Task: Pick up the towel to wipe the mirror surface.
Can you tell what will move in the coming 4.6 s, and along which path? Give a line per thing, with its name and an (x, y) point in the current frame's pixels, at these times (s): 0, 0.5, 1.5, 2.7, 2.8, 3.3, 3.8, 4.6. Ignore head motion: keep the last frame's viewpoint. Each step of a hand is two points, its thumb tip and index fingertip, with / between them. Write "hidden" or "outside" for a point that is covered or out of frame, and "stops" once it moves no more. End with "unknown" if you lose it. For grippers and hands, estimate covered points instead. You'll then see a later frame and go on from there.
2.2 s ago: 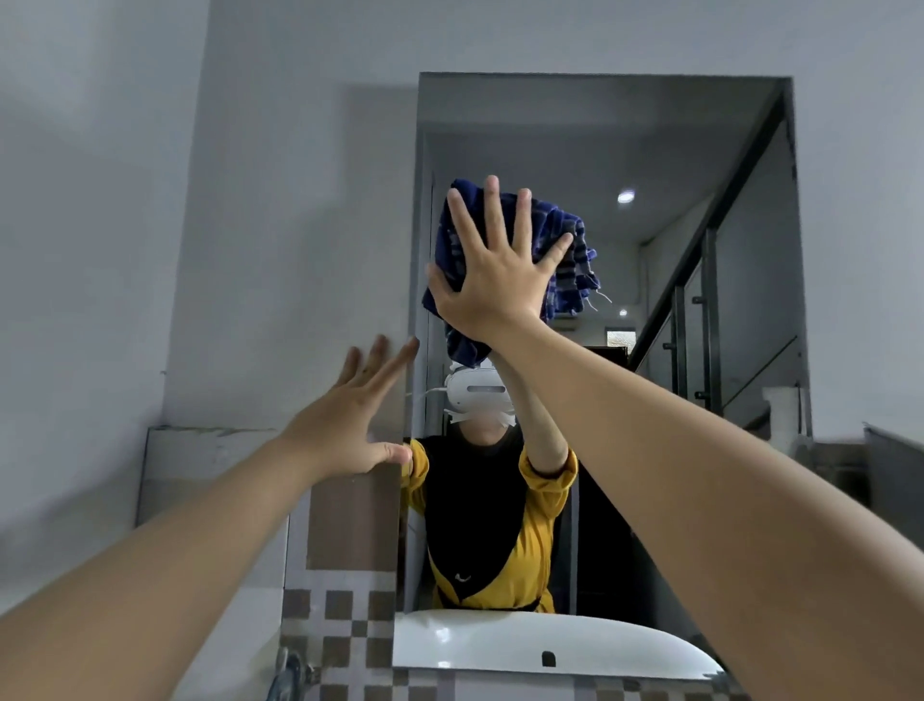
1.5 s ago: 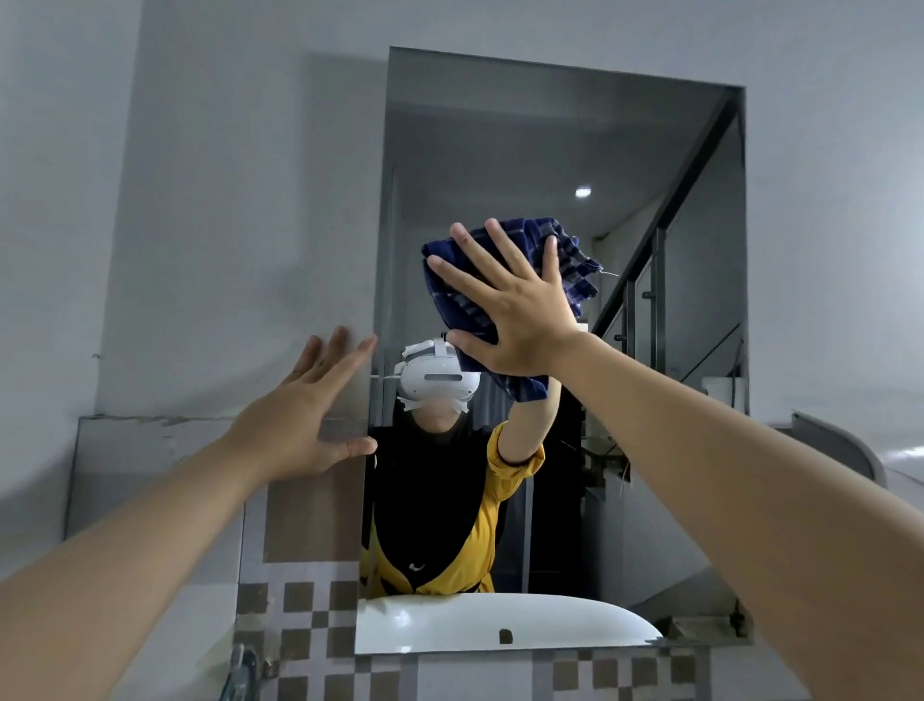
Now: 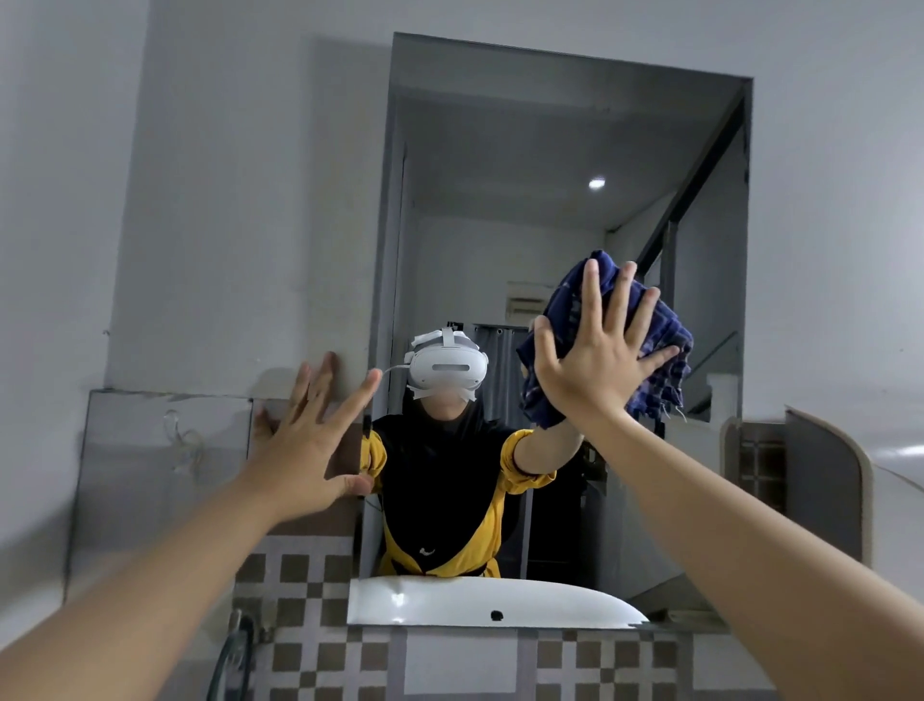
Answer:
blue plaid towel: (606, 347) (456, 319) (591, 375) (539, 407) (513, 397) (433, 380) (492, 411) (684, 460)
left hand: (378, 485)/(372, 368) (376, 481)/(363, 378) (369, 481)/(364, 379) (375, 492)/(363, 398) (371, 512)/(363, 409) (360, 547)/(355, 433) (364, 544)/(353, 437) (373, 547)/(358, 439)
right hand: (539, 318)/(593, 264) (379, 325)/(403, 251) (532, 412)/(517, 343) (472, 385)/(520, 330) (441, 383)/(482, 321) (368, 410)/(361, 338) (439, 453)/(418, 385) (631, 442)/(677, 389)

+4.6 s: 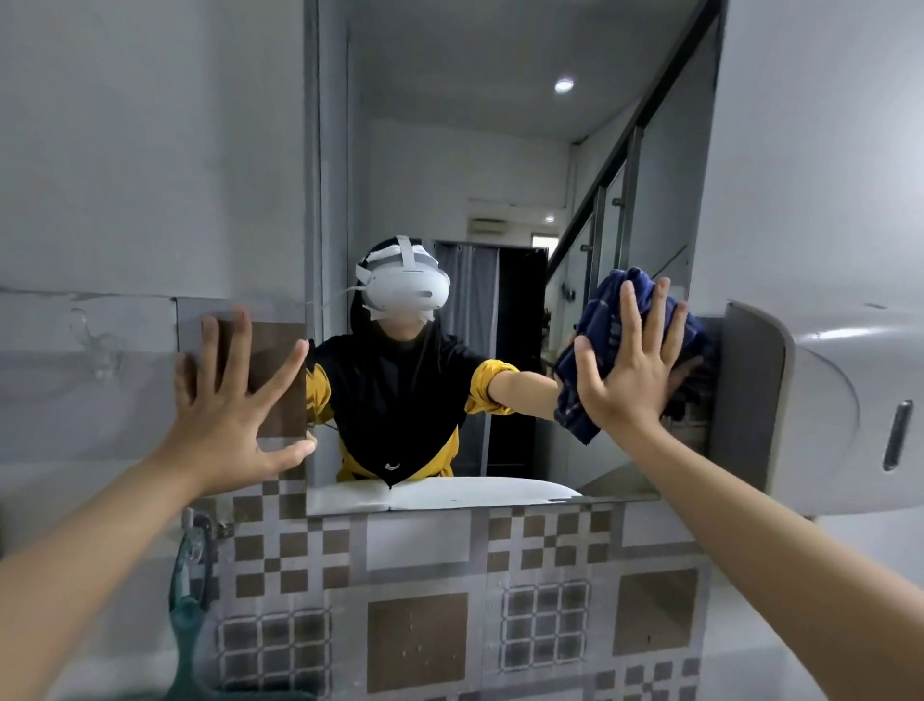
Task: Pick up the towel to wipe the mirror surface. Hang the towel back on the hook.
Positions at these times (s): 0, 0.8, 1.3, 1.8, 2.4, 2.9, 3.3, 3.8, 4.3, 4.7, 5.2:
blue plaid towel: (630, 351) (439, 344) (378, 353) (473, 376) (634, 414) (554, 467) (410, 441) (348, 492) (135, 557) (47, 574) (67, 404)
left hand: (324, 443)/(301, 340) (316, 457)/(298, 357) (311, 457)/(293, 361) (309, 462)/(299, 379) (314, 464)/(303, 381) (311, 468)/(305, 381) (289, 447)/(294, 377) (231, 441)/(254, 385) (112, 452)/(139, 448) (36, 482)/(53, 450) (15, 334)/(26, 309)
right hand: (582, 337)/(628, 284) (365, 339)/(399, 272) (327, 394)/(300, 327) (425, 415)/(405, 353) (591, 404)/(635, 348) (530, 430)/(594, 410) (354, 422)/(406, 372) (312, 495)/(313, 438) (144, 497)/(162, 430) (94, 509)/(42, 466) (77, 329)/(70, 311)

